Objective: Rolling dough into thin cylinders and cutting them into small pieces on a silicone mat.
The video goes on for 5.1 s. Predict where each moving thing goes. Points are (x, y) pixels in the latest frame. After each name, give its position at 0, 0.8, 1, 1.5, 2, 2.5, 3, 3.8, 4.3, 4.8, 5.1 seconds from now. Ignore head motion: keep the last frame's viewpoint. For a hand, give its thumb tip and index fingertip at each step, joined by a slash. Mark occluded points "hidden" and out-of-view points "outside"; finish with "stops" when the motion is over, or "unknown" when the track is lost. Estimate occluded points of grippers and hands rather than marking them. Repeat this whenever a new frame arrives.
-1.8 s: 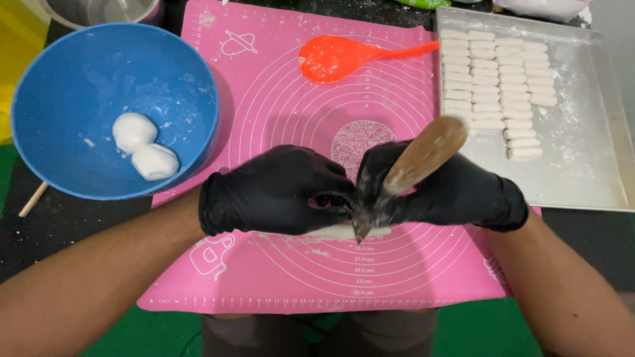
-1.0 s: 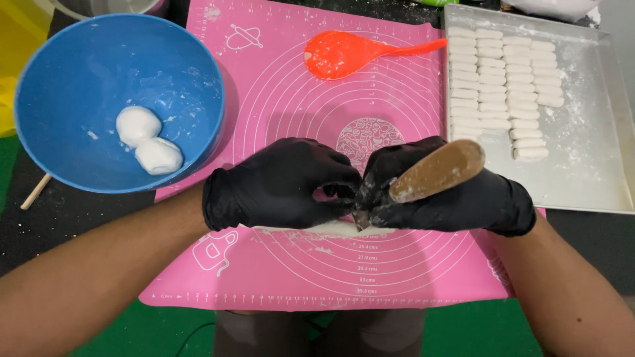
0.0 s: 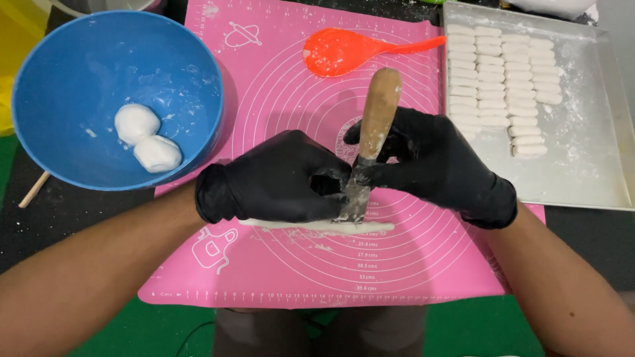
wooden-handled metal scraper: (370, 147) (367, 156) (371, 161) (380, 177) (371, 195) (403, 120) (384, 117) (347, 150) (377, 141) (379, 174) (370, 187)
left hand: (345, 203)/(319, 199) (348, 209)/(336, 203) (345, 203)/(346, 190) (342, 195)/(347, 193) (343, 194)/(352, 192) (353, 155)/(343, 159) (333, 124)/(333, 147) (339, 139)/(358, 134) (313, 122)/(354, 128) (314, 108)/(361, 127) (319, 112)/(363, 132)
right hand: (360, 178)/(353, 138) (364, 191)/(352, 139) (369, 195)/(360, 148) (361, 209)/(362, 167) (353, 228)/(349, 187) (380, 154)/(387, 106) (362, 159)/(364, 130) (341, 197)/(341, 174) (346, 199)/(350, 164) (335, 213)/(325, 177) (326, 224)/(312, 198)

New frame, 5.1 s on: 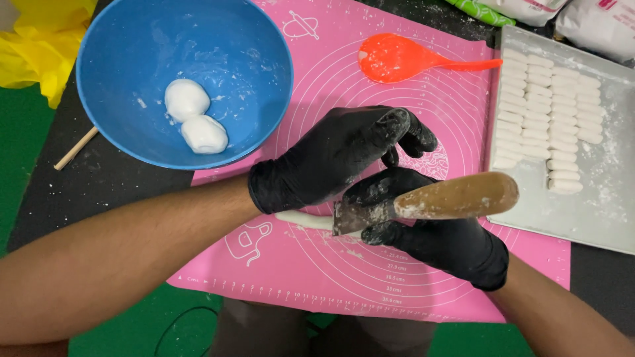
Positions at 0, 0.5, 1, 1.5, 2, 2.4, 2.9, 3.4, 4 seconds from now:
wooden-handled metal scraper: (419, 204) (423, 211) (401, 221) (410, 217) (414, 226) (418, 236) (387, 247) (500, 141) (484, 116)
left hand: (399, 123)/(429, 148) (399, 117)/(430, 141) (388, 97)/(423, 134) (382, 90)/(418, 138) (385, 91)/(419, 136) (384, 96)/(419, 139) (383, 94)/(417, 137) (403, 112)/(423, 136) (402, 170)/(426, 153)
right hand: (367, 235)/(354, 206) (380, 231)/(361, 209) (370, 240)/(352, 217) (373, 229)/(355, 203) (374, 236)/(353, 213) (374, 234)/(357, 213) (353, 259)/(336, 231) (454, 156)/(451, 143) (467, 110)/(470, 119)

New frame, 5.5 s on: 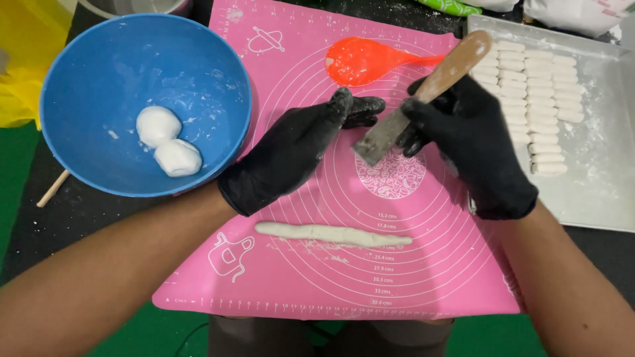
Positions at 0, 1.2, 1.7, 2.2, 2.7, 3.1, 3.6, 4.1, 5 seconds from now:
wooden-handled metal scraper: (422, 97) (370, 149) (386, 152) (436, 115) (462, 82) (466, 87) (461, 100) (422, 156) (460, 131)
left hand: (344, 106)/(378, 104) (328, 94)/(369, 91) (328, 95)/(370, 97) (368, 165)/(395, 150) (371, 171)/(398, 146) (371, 169)/(398, 144) (369, 166)/(392, 137) (370, 167)/(392, 136) (371, 171)/(394, 136)
right hand: (400, 111)/(408, 99) (368, 164)/(353, 150) (385, 169)/(378, 163) (418, 146)/(415, 141) (436, 98)/(437, 85) (440, 102)/(445, 103) (436, 114)/(439, 121) (410, 179)/(412, 178) (444, 159)/(437, 150)

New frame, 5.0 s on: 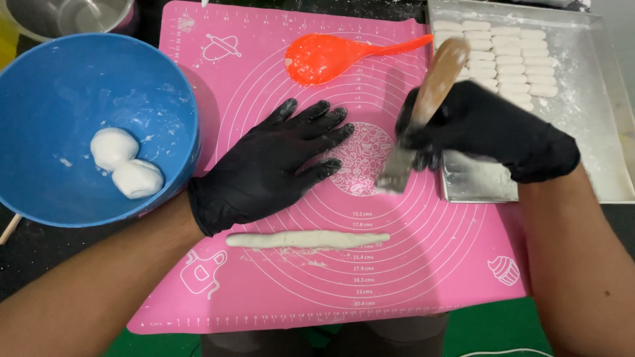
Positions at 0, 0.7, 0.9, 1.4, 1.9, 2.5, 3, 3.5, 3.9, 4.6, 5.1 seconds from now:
wooden-handled metal scraper: (422, 116) (419, 139) (426, 100) (389, 149) (407, 168) (412, 231) (406, 251) (405, 246) (399, 233) (367, 209) (356, 224)
left hand: (333, 167)/(353, 129) (331, 169)/(352, 130) (332, 169)/(353, 129) (333, 170)/(354, 130) (335, 165)/(352, 131) (354, 233)/(368, 189) (352, 236)/(366, 187) (353, 237)/(367, 188) (349, 222)/(363, 176) (328, 173)/(348, 158) (329, 174)/(351, 165)
right hand: (409, 147)/(402, 139) (412, 168)/(410, 163) (407, 127)/(409, 122) (374, 180)/(377, 179) (403, 195)/(387, 182) (377, 268)/(363, 251) (372, 278)/(359, 265) (367, 279)/(358, 263) (365, 258)/(352, 246) (338, 249)/(332, 239) (330, 259)/(313, 245)

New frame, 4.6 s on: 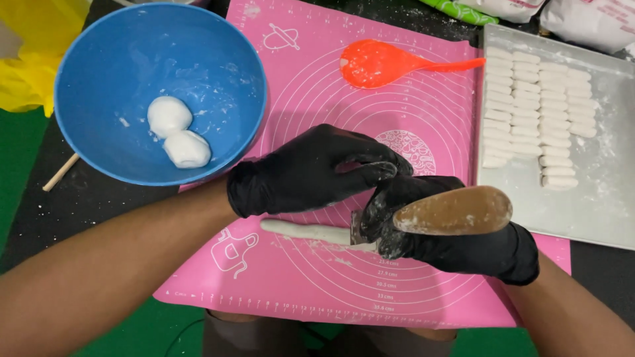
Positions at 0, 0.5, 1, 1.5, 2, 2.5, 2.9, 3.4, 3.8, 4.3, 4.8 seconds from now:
wooden-handled metal scraper: (422, 218) (410, 231) (401, 239) (383, 214) (360, 217) (359, 227) (362, 213) (396, 200) (465, 127) (431, 150) (423, 168)
left hand: (387, 177)/(406, 167) (386, 179)/(405, 174) (385, 174)/(404, 170) (380, 130)/(405, 157) (376, 132)/(400, 157) (377, 132)/(401, 156) (363, 104)/(393, 145) (362, 98)/(395, 143) (385, 155)/(401, 145) (391, 200)/(413, 162) (388, 199)/(410, 166)
right hand: (388, 252)/(380, 242) (379, 261)/(364, 245) (358, 260)/(353, 247) (350, 240)/(329, 230) (323, 247)/(317, 244) (320, 257)/(312, 240) (329, 234)/(312, 212) (341, 223)/(329, 202) (437, 150)/(437, 133) (419, 157)/(413, 155) (415, 174)/(421, 174)

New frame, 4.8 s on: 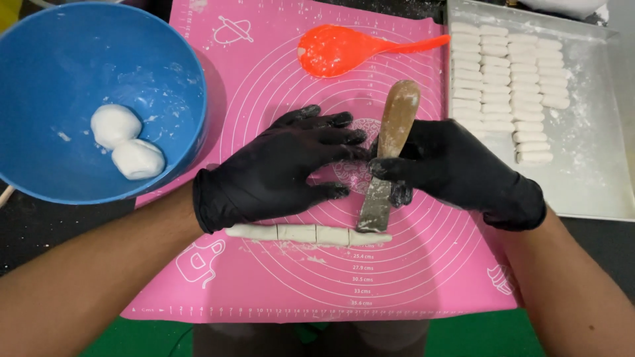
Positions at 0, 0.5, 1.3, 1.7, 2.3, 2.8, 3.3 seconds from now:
wooden-handled metal scraper: (388, 156) (394, 217) (418, 202) (409, 207) (438, 145) (401, 140) (393, 153)
left hand: (351, 192)/(372, 155) (348, 189)/(366, 156) (351, 186)/(369, 150) (351, 186)/(369, 152) (351, 188)/(372, 150) (351, 189)/(372, 146) (352, 232)/(381, 152)
right hand: (380, 163)/(388, 162) (381, 247)/(385, 240) (399, 231)/(397, 219) (386, 231)/(392, 223) (405, 180)/(409, 163) (382, 167)/(389, 156) (379, 179)/(380, 171)

